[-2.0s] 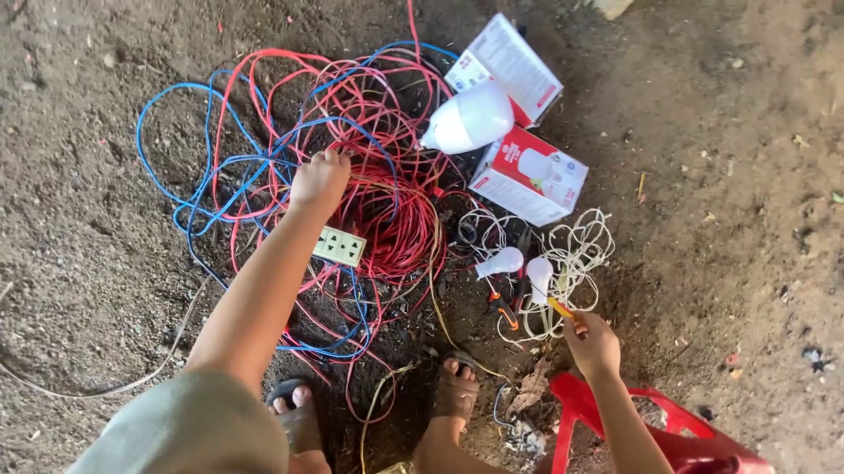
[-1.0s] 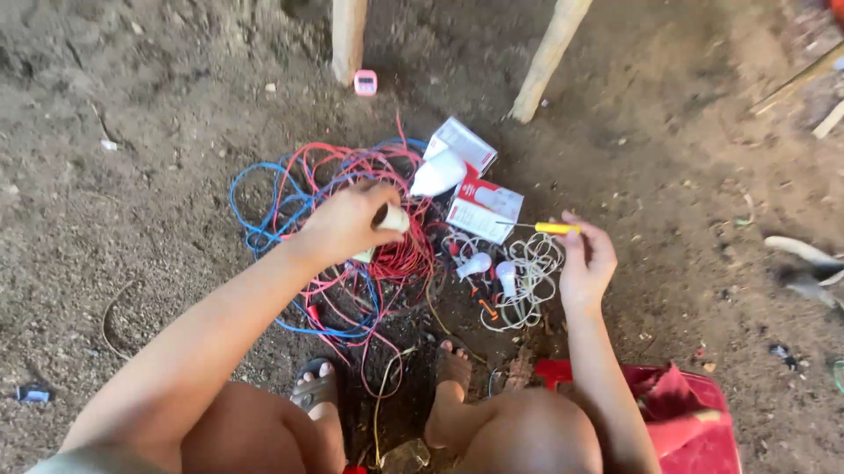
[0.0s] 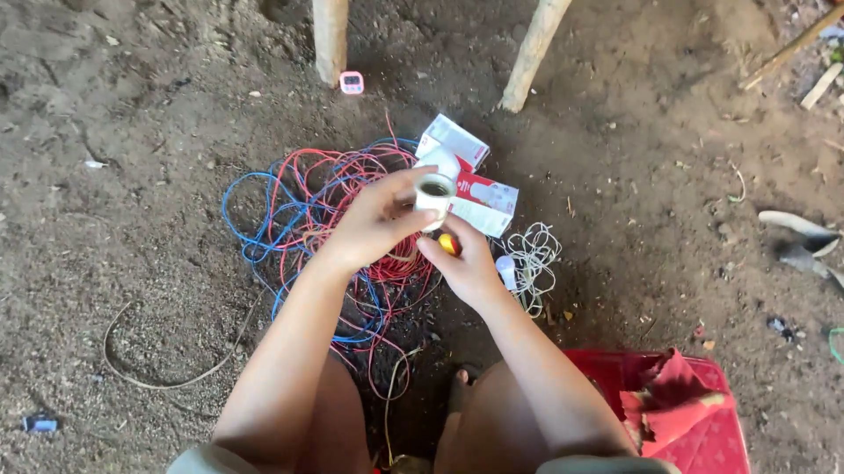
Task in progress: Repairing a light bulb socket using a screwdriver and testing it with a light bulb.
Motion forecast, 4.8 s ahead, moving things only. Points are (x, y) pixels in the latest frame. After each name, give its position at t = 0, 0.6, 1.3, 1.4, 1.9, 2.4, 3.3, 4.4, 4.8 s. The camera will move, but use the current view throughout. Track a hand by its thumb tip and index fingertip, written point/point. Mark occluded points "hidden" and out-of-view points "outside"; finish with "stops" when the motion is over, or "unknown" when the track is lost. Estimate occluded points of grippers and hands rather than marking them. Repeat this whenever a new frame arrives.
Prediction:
white light bulb socket: (434, 198) (433, 190) (423, 186) (419, 187) (417, 191) (417, 185) (416, 189) (425, 184) (422, 185)
yellow and red screwdriver: (447, 244) (444, 225) (437, 223) (437, 220) (430, 223) (433, 219) stops
left hand: (433, 217)/(436, 175) (435, 201)/(441, 172) (415, 211)/(420, 176) (413, 207)/(417, 176) (407, 204)/(420, 183) (410, 195)/(420, 177) (411, 205)/(417, 162) (431, 196)/(417, 165) (429, 196)/(412, 167)
right hand: (422, 244)/(422, 217) (415, 217)/(422, 214) (416, 222)/(425, 208) (415, 222)/(424, 208) (404, 220)/(409, 220) (409, 213)/(412, 214) (406, 222)/(414, 207) (421, 221)/(426, 209) (421, 222)/(426, 206)

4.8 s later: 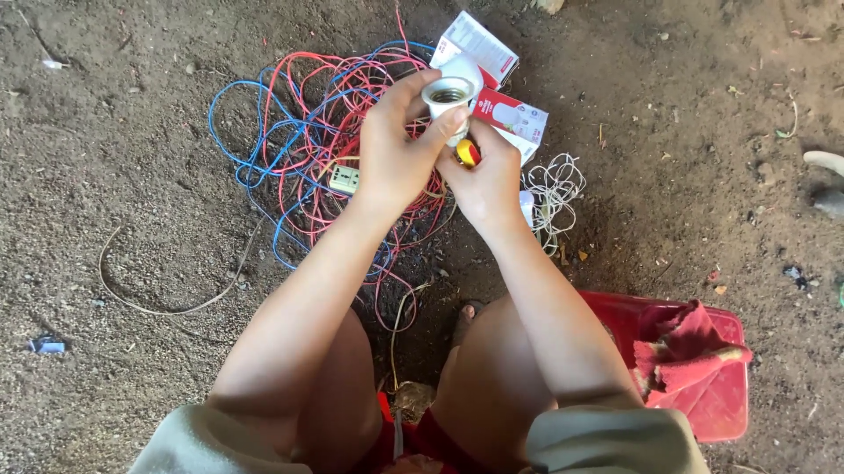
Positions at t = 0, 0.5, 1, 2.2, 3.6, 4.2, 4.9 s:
white light bulb socket: (448, 104) (445, 112) (446, 122) (437, 108) (432, 127) (427, 122) (425, 125)
yellow and red screwdriver: (467, 153) (462, 157) (469, 166) (451, 157) (455, 168) (447, 165) (444, 167)
left hand: (459, 121)/(436, 78) (462, 127)/(431, 80) (458, 147)/(469, 112) (464, 119)/(432, 98) (441, 154)/(451, 129) (457, 137)/(431, 114) (457, 142)/(420, 133)
right hand: (443, 155)/(451, 133) (435, 161)/(443, 128) (426, 165)/(425, 152) (433, 154)/(445, 126) (412, 168)/(420, 148) (419, 162)/(432, 142) (418, 167)/(429, 147)

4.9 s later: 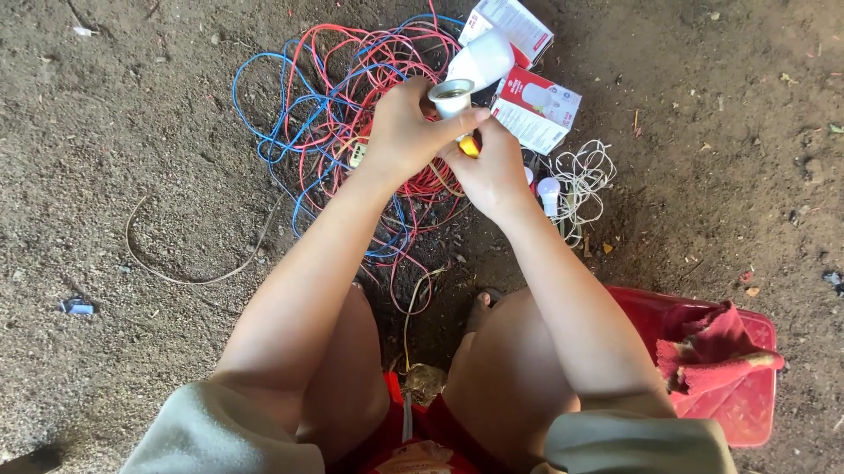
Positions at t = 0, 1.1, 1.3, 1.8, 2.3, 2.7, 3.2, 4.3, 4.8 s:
white light bulb socket: (451, 100) (438, 87) (435, 87) (427, 67) (441, 85) (438, 82) (413, 121) (440, 131) (441, 133)
yellow and red screwdriver: (468, 146) (464, 150) (464, 149) (471, 146) (485, 150) (550, 139) (572, 166) (502, 151) (501, 152)
small white socket cap: hidden (450, 131) (451, 132) (443, 138) (467, 147) hidden hidden (338, 133) (338, 133)
left hand: (484, 119)/(444, 108) (461, 96)/(412, 43) (455, 96)/(412, 42) (440, 74)/(403, 29) (461, 106)/(416, 32) (453, 117)/(440, 63) (410, 143)/(420, 101) (436, 141)/(449, 105) (434, 143)/(449, 104)
right hand: (441, 145)/(453, 125) (426, 150)/(447, 129) (428, 151)/(451, 123) (429, 153)/(457, 118) (448, 151)/(475, 111) (515, 117)/(513, 96) (647, 124)/(574, 128) (491, 162)/(505, 139) (489, 162)/(501, 141)

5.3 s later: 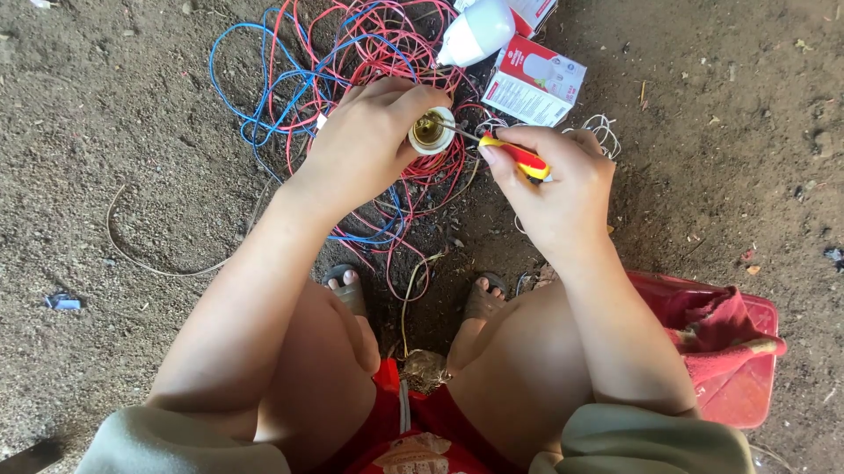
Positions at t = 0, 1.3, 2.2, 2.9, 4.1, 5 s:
white light bulb socket: (431, 130) (427, 148) (429, 145) (426, 151) (420, 145) (423, 143)
yellow and red screwdriver: (501, 149) (485, 157) (474, 139) (473, 154) (472, 144) (468, 153)
left hand: (424, 143)/(440, 97) (420, 165)/(431, 125) (414, 165)/(423, 123) (410, 169)/(419, 125) (405, 169)/(413, 118) (413, 166)/(423, 122)
right hand: (493, 155)/(505, 137) (482, 166)/(488, 148) (482, 153)/(477, 121) (482, 137)/(494, 180) (463, 146)/(482, 115) (456, 151)/(459, 118)

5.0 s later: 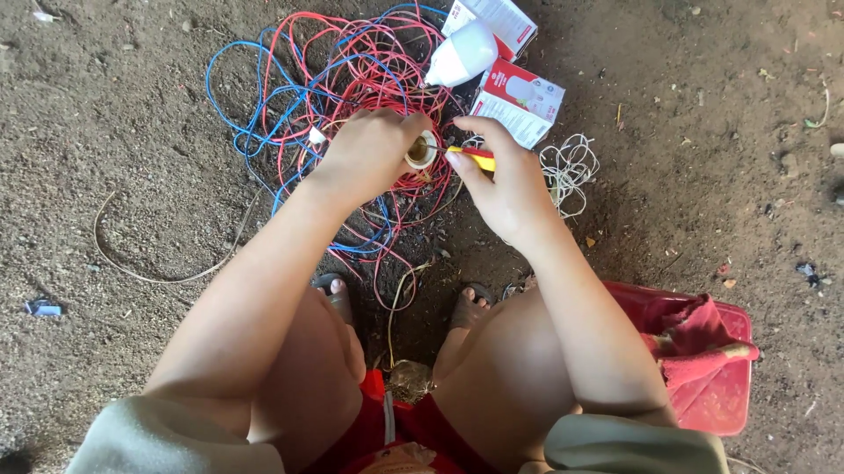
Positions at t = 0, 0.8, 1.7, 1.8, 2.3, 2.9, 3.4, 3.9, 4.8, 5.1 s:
white light bulb socket: (421, 149) (426, 155) (427, 162) (427, 160) (420, 163) (430, 149) stops
yellow and red screwdriver: (464, 155) (471, 160) (472, 161) (475, 161) (461, 155) (478, 146) (473, 152) (495, 136) (490, 139) (486, 156)
left hand: (411, 171)/(421, 129) (413, 176)/(424, 132) (414, 184)/(426, 141) (413, 177)/(425, 139) (405, 181)/(416, 147) (415, 169)/(429, 128) (422, 162)/(440, 120) (423, 175)/(439, 131) stops
right hand: (453, 154)/(456, 123) (470, 156)/(477, 168) (468, 158)/(491, 168) (472, 156)/(491, 166) (468, 164)/(467, 149) (466, 141)/(486, 127) (458, 163)/(477, 153) (474, 140)/(508, 106) (491, 130)/(509, 113) (483, 145)/(495, 128)

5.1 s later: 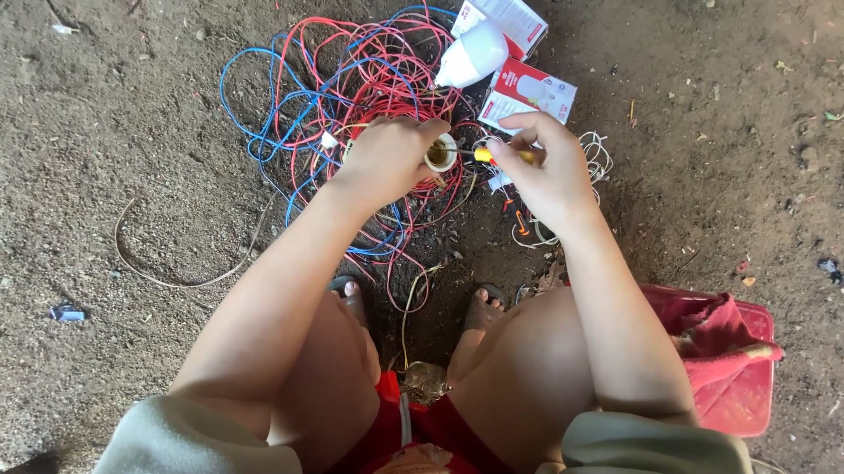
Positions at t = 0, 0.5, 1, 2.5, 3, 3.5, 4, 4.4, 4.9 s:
yellow and red screwdriver: (493, 155) (491, 136) (492, 148) (489, 145) (488, 145) (479, 140) (484, 149) (487, 137) (486, 150)
right hand: (491, 145)/(502, 128) (501, 141)/(504, 114) (493, 131)/(513, 154) (484, 141)/(499, 150) (474, 153)/(490, 109) (484, 149)/(479, 129) (478, 146)/(492, 151) (487, 152)/(497, 109) (482, 147)/(494, 154)

